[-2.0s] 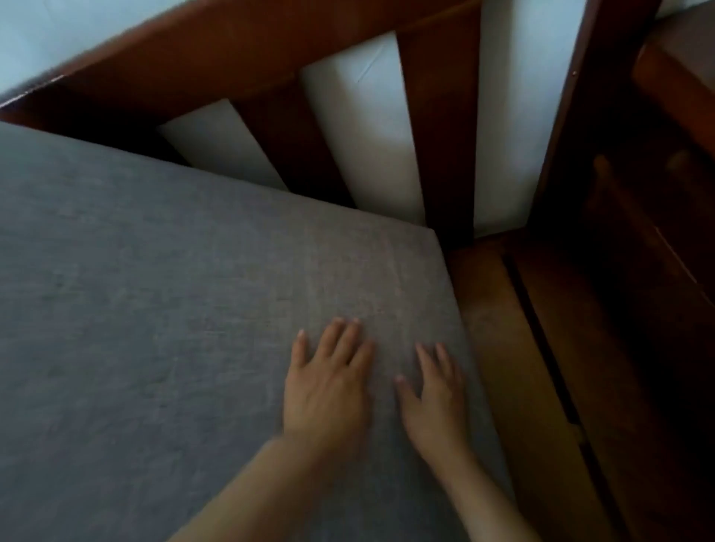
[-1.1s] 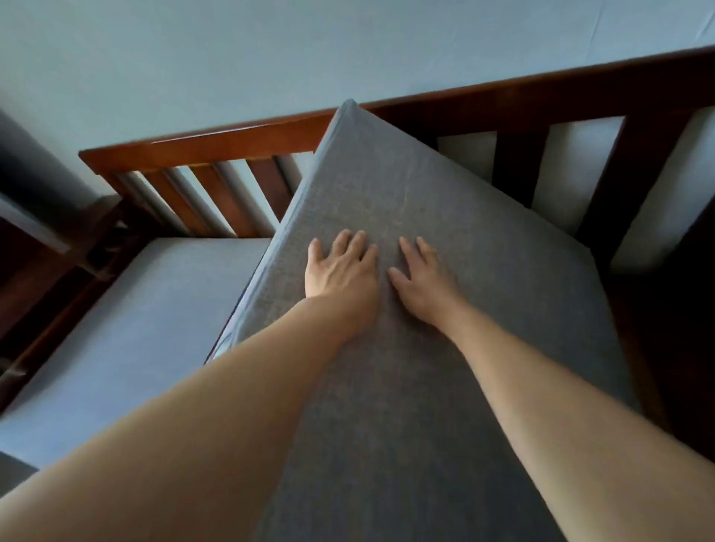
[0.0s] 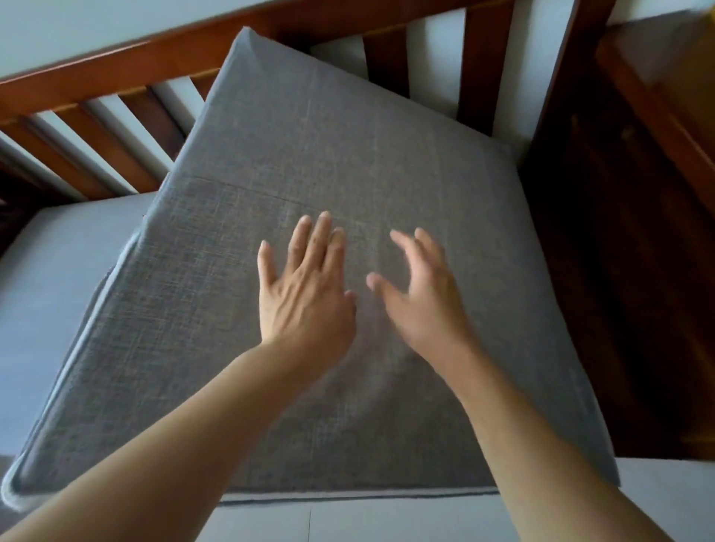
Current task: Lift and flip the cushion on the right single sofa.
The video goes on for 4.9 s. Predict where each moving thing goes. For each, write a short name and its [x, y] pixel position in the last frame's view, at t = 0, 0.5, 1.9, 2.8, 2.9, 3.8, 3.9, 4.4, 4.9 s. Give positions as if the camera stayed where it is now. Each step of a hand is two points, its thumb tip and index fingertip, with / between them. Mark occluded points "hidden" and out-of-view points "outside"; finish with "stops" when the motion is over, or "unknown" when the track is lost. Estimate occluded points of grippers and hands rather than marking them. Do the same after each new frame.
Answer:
grey fabric seat cushion: [330, 263] [330, 263] [330, 263] [318, 267] [315, 262] [361, 214] [377, 214] [457, 150] [628, 103]
left hand: [355, 274]/[338, 206] [525, 336]/[519, 273] [80, 443]/[50, 362] [116, 360]/[144, 379] [121, 350]/[152, 382] [104, 263]/[116, 320] [125, 256]/[127, 318] [444, 62]/[322, 59] unknown
right hand: [375, 262]/[396, 220] [626, 307]/[646, 277] [129, 503]/[156, 359] [49, 420]/[110, 318] [56, 418]/[110, 318] [47, 366]/[215, 173] [95, 358]/[289, 156] unknown

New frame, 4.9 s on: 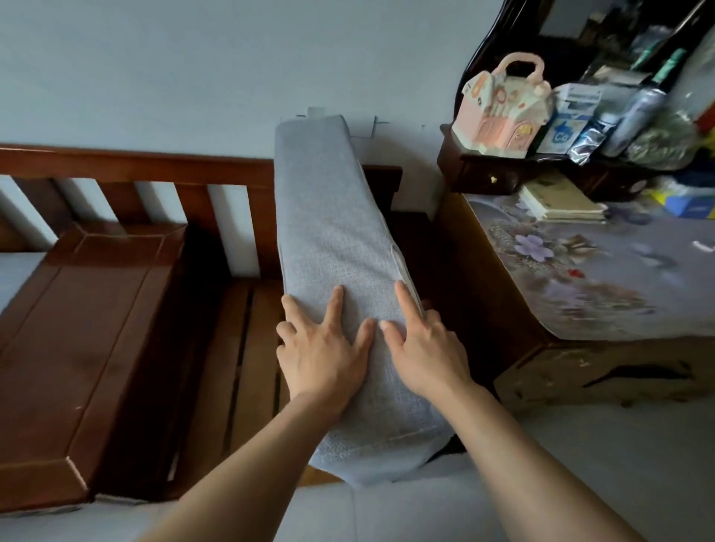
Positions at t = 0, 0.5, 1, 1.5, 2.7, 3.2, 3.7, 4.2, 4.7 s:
grey fabric seat cushion: [352, 285] [434, 291] [456, 292] [491, 327] [459, 367] [257, 371] [147, 339] [221, 295] [319, 276]
left hand: [372, 314]/[336, 281] [459, 330]/[418, 294] [452, 314]/[404, 288] [494, 373]/[433, 365] [428, 426]/[374, 447] [223, 419]/[144, 437] [80, 367]/outside [140, 350]/[43, 369] [272, 336]/[196, 338]
right hand: [381, 317]/[399, 274] [470, 317]/[480, 280] [453, 299]/[462, 260] [476, 350]/[468, 293] [491, 457]/[437, 339] [293, 490]/[273, 345] [131, 444]/[167, 328] [237, 386]/[159, 323] [325, 336]/[275, 300]

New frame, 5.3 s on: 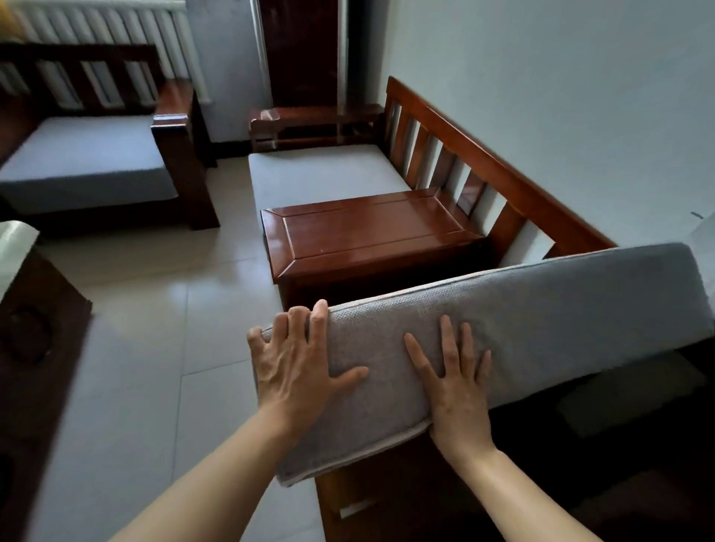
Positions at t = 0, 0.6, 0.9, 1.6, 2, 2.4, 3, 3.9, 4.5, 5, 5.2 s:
grey fabric seat cushion: [480, 346] [484, 325] [478, 307] [452, 280] [455, 286] [448, 283] [396, 261] [427, 381] [428, 419] [416, 420] [423, 378]
left hand: [367, 366]/[319, 307] [368, 358]/[312, 330] [355, 329]/[302, 304] [345, 288]/[302, 259] [348, 287]/[306, 253] [307, 286]/[272, 251] [312, 244]/[285, 227] [357, 438]/[342, 389] [385, 515]/[391, 465] [387, 507]/[394, 465] [399, 517]/[406, 474]
right hand: [433, 402]/[412, 328] [420, 373]/[408, 316] [413, 351]/[397, 294] [407, 342]/[396, 268] [414, 357]/[404, 266] [368, 355]/[349, 272] [330, 359]/[336, 261] [361, 484]/[369, 427] outside/[398, 507] outside/[420, 524] outside/[440, 516]

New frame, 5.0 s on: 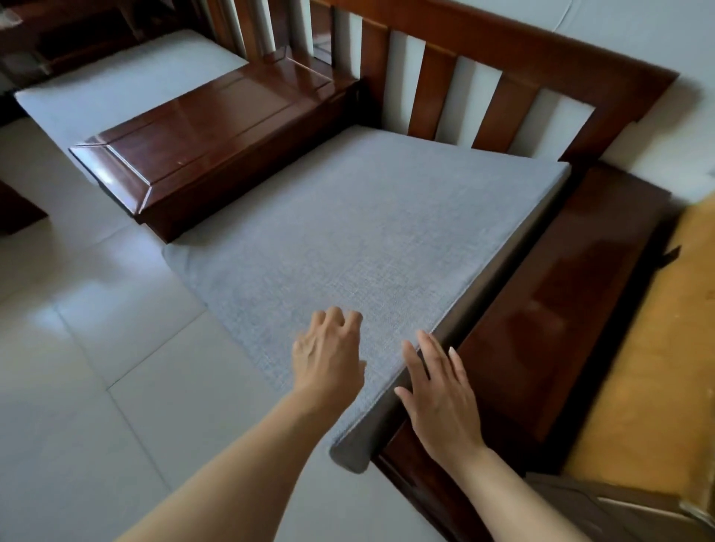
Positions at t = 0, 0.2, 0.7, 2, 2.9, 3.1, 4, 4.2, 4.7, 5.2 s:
grey fabric seat cushion: [363, 257] [362, 258] [362, 258] [362, 258] [397, 291] [396, 294] [383, 293] [360, 276] stops
left hand: [370, 346]/[359, 307] [385, 346]/[375, 306] [353, 296]/[346, 254] [437, 229]/[476, 224] [500, 256]/[484, 257] [500, 260]/[483, 262] [489, 283]/[485, 284] [459, 285]/[488, 278] [429, 279]/[458, 267] [324, 272]/[349, 248]
right hand: [397, 394]/[409, 346] [410, 369]/[422, 325] [394, 350]/[417, 296] [430, 267]/[484, 264] [461, 266]/[461, 297] [462, 269]/[458, 297] [451, 293]/[465, 319] [421, 283]/[457, 300] [411, 291]/[449, 296] [342, 293]/[374, 286]

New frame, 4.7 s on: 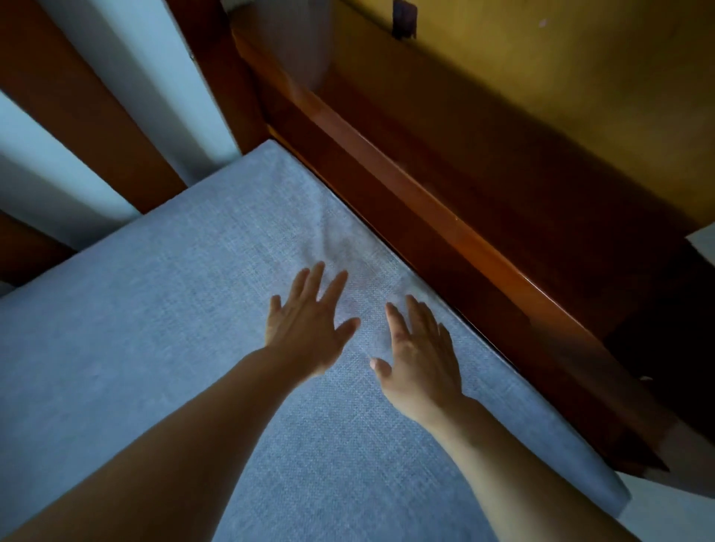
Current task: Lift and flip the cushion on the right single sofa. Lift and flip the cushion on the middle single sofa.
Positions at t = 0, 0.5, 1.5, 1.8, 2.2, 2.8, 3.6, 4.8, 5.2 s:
grey fabric seat cushion: [246, 397] [246, 397] [231, 397] [219, 405] [225, 399] stops
left hand: [359, 315]/[344, 263] outside/[269, 474] outside outside outside unknown
right hand: [369, 349]/[389, 291] [377, 505]/[374, 429] outside outside outside unknown

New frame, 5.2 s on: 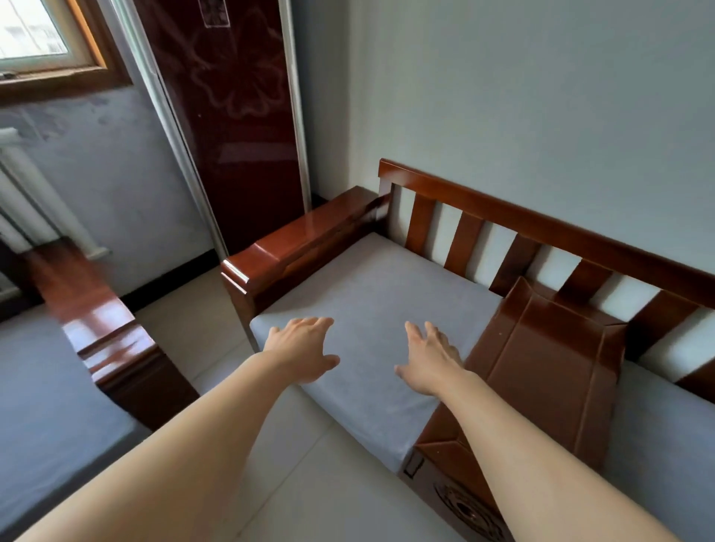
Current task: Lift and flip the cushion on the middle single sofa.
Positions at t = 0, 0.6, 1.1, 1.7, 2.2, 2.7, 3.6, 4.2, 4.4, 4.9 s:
grey fabric seat cushion: [374, 330] [374, 330] [374, 330] [374, 330] [373, 317] [375, 319] [353, 348] [361, 361] stops
left hand: [341, 351]/[333, 310] [261, 288]/[273, 263] [280, 321]/[296, 298] [299, 375]/[319, 349] [303, 367]/[311, 363] [291, 367]/[298, 369] [236, 415]/[248, 417] [264, 405]/[279, 396] [282, 374]/[294, 363] [314, 298]/[323, 292]
right hand: [394, 361]/[409, 319] [307, 303]/[331, 278] [310, 336]/[335, 314] [315, 392]/[336, 359] [330, 385]/[329, 378] [324, 399]/[319, 389] [270, 461]/[268, 441] [272, 407]/[284, 400] [289, 373]/[304, 362] [318, 309]/[329, 297]

